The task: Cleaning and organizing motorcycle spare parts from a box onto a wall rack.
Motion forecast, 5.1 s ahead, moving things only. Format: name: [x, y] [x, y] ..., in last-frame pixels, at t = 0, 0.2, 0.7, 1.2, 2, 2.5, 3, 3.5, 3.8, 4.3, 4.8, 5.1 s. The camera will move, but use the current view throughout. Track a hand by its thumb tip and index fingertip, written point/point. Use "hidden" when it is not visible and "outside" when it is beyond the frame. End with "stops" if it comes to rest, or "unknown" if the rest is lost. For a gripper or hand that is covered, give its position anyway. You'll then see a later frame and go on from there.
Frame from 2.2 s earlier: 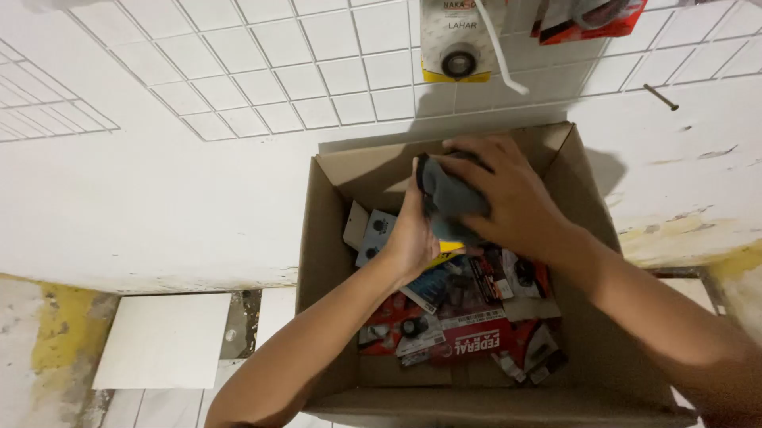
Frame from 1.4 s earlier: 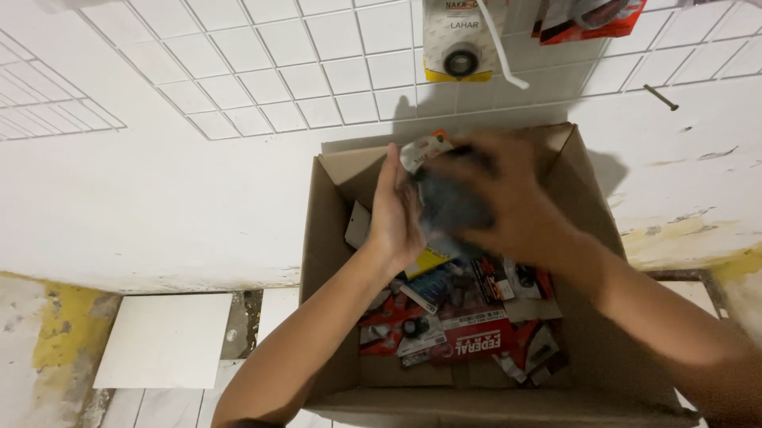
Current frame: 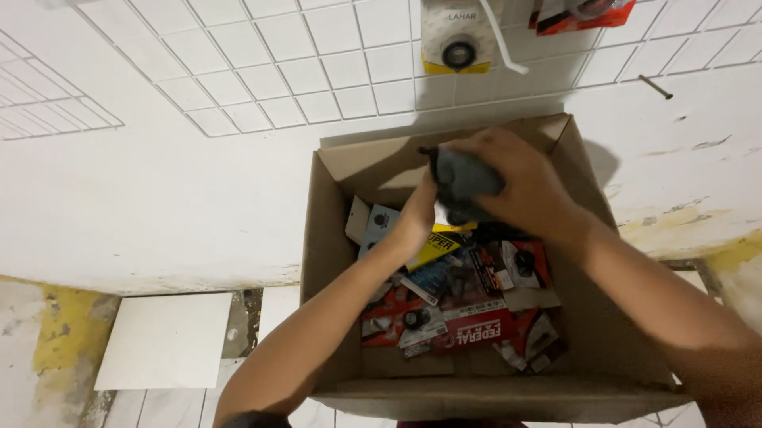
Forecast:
dark gray cleaning cloth: [464, 181] [542, 111] [455, 162] [422, 223] [533, 95] [508, 115] [446, 182] [455, 167] [454, 188] [457, 191] [459, 172] [450, 178]
white and yellow bearing package: [452, 196] [451, 179] [447, 196] [433, 182] [463, 170] [450, 171] [456, 180] [456, 185] [455, 170] [448, 168] [454, 187] [451, 175]
left hand: [446, 149]/[442, 141] [460, 175]/[444, 121] [418, 148]/[466, 172] [400, 143]/[443, 157] [465, 159]/[432, 126] [421, 129]/[434, 137] [406, 124]/[435, 134] [408, 135]/[460, 159] [395, 137]/[481, 140] [402, 142]/[426, 133] [404, 143]/[466, 159] [403, 139]/[449, 144]
right hand: [466, 192]/[447, 145] [524, 123]/[549, 87] [453, 175]/[461, 134] [433, 237]/[416, 206] [512, 107]/[553, 57] [501, 139]/[520, 83] [463, 210]/[428, 175] [473, 189]/[452, 153] [455, 217]/[442, 172] [464, 215]/[450, 178] [471, 204]/[455, 159] [468, 218]/[435, 173]

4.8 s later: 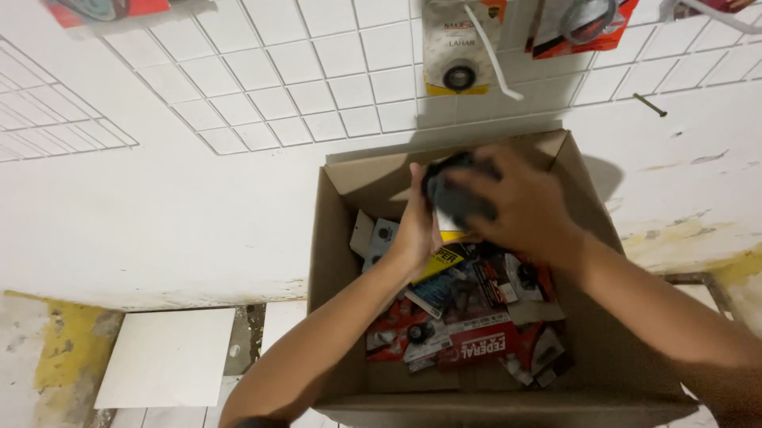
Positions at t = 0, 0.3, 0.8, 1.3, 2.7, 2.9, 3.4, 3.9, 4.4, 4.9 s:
dark gray cleaning cloth: [460, 190] [451, 196] [469, 155] [454, 180] [465, 176] [458, 194] [469, 144] [501, 124] [481, 149] [441, 180]
white and yellow bearing package: [455, 204] [452, 192] [438, 187] [419, 173] [445, 189] [428, 174] [452, 188] [453, 195] [452, 203] [450, 200]
left hand: [406, 162]/[466, 177] [405, 160]/[449, 164] [395, 146]/[428, 156] [373, 145]/[429, 146] [399, 163]/[454, 153] [414, 142]/[390, 143] [404, 156]/[432, 138] [410, 148]/[420, 151] [411, 157]/[422, 166] [396, 161]/[435, 201]
right hand: [472, 220]/[455, 177] [469, 234]/[436, 191] [491, 180]/[455, 144] [472, 208]/[457, 176] [461, 198]/[449, 191] [456, 222]/[449, 219] [471, 161]/[459, 151] [503, 145]/[478, 124] [489, 178]/[465, 164] [439, 216]/[427, 192]

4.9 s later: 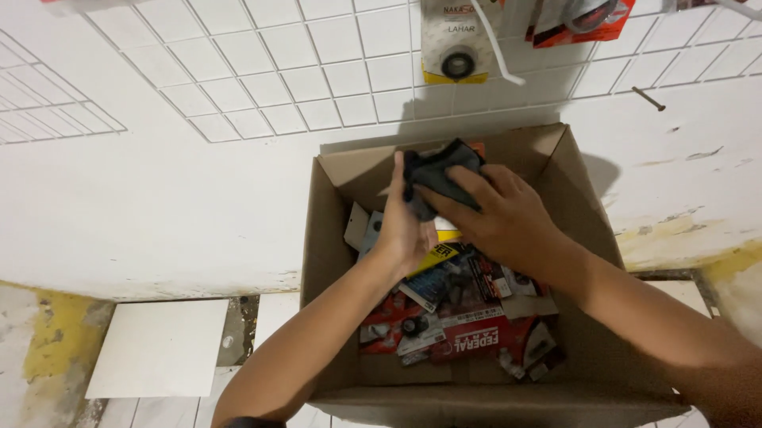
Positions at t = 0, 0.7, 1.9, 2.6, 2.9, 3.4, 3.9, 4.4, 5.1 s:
dark gray cleaning cloth: [442, 178] [504, 129] [466, 202] [479, 158] [459, 162] [475, 147] [489, 123] [466, 169] [501, 134]
white and yellow bearing package: [450, 200] [439, 188] [407, 171] [408, 177] [441, 202] [454, 212] [460, 198] [460, 202] [456, 197]
left hand: [395, 159]/[435, 200] [382, 148]/[406, 152] [364, 153]/[415, 129] [350, 149]/[419, 154] [398, 162]/[452, 165] [416, 156]/[436, 180] [425, 148]/[444, 167] [417, 149]/[461, 168] [422, 147]/[457, 170]
right hand: [439, 215]/[427, 191] [502, 169]/[493, 135] [466, 204]/[455, 180] [498, 181]/[472, 163] [474, 184]/[452, 163] [496, 174]/[467, 148] [500, 157]/[477, 127] [479, 196]/[467, 178] [511, 157]/[485, 149]

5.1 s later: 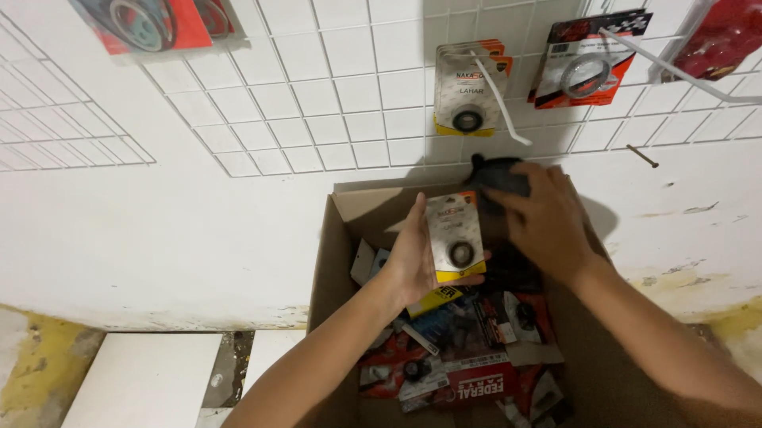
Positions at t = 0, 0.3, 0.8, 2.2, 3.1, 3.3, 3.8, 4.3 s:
dark gray cleaning cloth: [498, 184] [449, 224] [467, 196] [457, 249] [463, 301] [474, 329] stops
white and yellow bearing package: [456, 237] [446, 238] [448, 233] [425, 219] [432, 234] [442, 236] [543, 192] [536, 167]
left hand: [427, 190]/[458, 212] [411, 190]/[452, 219] [413, 186]/[459, 213] [385, 191]/[432, 195] [410, 209]/[422, 205] [417, 215]/[421, 195] [496, 168]/[495, 138] [487, 148]/[483, 137]
right hand: [508, 204]/[484, 195] [454, 248]/[433, 221] [470, 210]/[457, 199] [467, 258]/[459, 265] [470, 262]/[454, 246] [488, 209]/[464, 216] [548, 181]/[547, 177] [555, 160]/[546, 152]

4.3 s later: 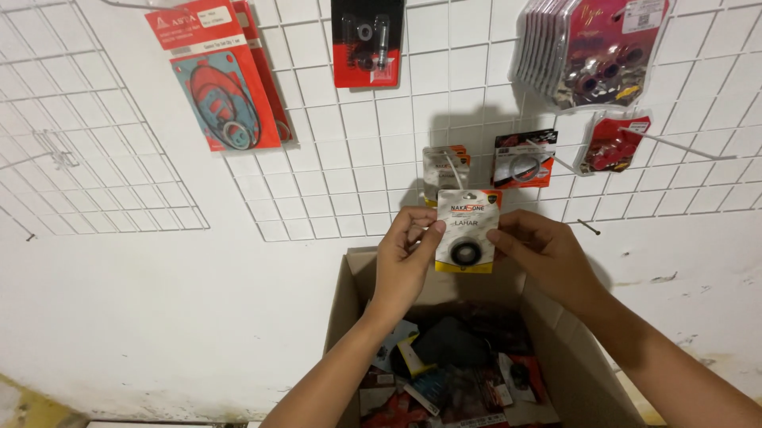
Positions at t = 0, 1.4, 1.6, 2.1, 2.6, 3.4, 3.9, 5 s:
dark gray cleaning cloth: [450, 345] [450, 345] [450, 345] [428, 369] [436, 326] [425, 298] [418, 304] [415, 300]
white and yellow bearing package: [467, 231] [420, 234] stops
red and black parts packet with white back: [365, 341] [365, 341] [365, 341] [382, 343] [399, 345] [436, 331] [431, 341] [436, 346]
left hand: [442, 225]/[440, 219] [404, 211]/[402, 208] [416, 304]/[416, 305] [370, 350]/[373, 344] [397, 326]/[393, 323] [433, 292]/[433, 282] [429, 303]/[438, 289] [418, 299]/[455, 319]
right hand: [497, 237]/[491, 232] [477, 225]/[488, 215] [453, 340]/[447, 324] [486, 396]/[441, 389] [468, 344]/[449, 314] [463, 315]/[447, 318] [455, 330]/[443, 333] [465, 353]/[435, 338]

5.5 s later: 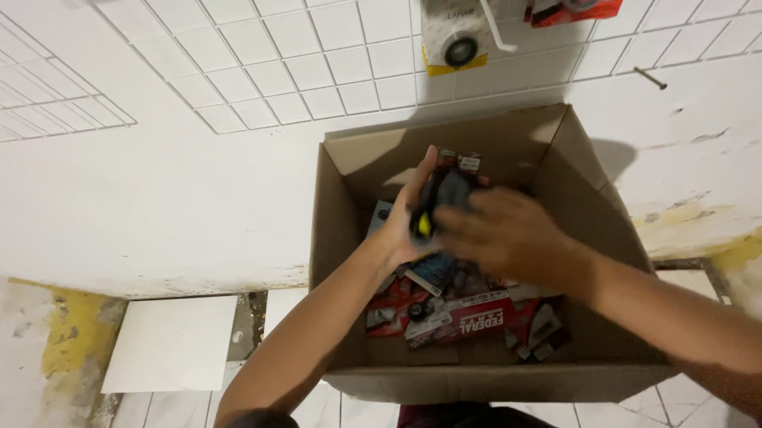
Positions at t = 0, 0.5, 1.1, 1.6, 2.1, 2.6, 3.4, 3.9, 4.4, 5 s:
dark gray cleaning cloth: [443, 208] [478, 163] [448, 214] [445, 217] [473, 164] [489, 175] [453, 202] [486, 164] [459, 190] [477, 151]
red and black parts packet with white back: [454, 194] [456, 201] [438, 188] [433, 193] [443, 191] [457, 204] [456, 204] [445, 191] [451, 191] [458, 200]
left hand: [430, 152]/[478, 176] [416, 149]/[485, 165] [401, 144]/[457, 155] [423, 151]/[461, 161] [437, 153]/[454, 159] [437, 171]/[458, 177] [425, 169]/[463, 177] [416, 139]/[406, 160] [419, 156]/[454, 181] [430, 166]/[459, 180]
right hand: [464, 235]/[444, 236] [509, 184]/[472, 161] [470, 234]/[445, 246] [462, 239]/[434, 245] [501, 185]/[459, 161] [507, 188]/[476, 158] [467, 230]/[438, 217] [501, 193]/[478, 154] [443, 223]/[446, 176] [466, 181]/[456, 149]

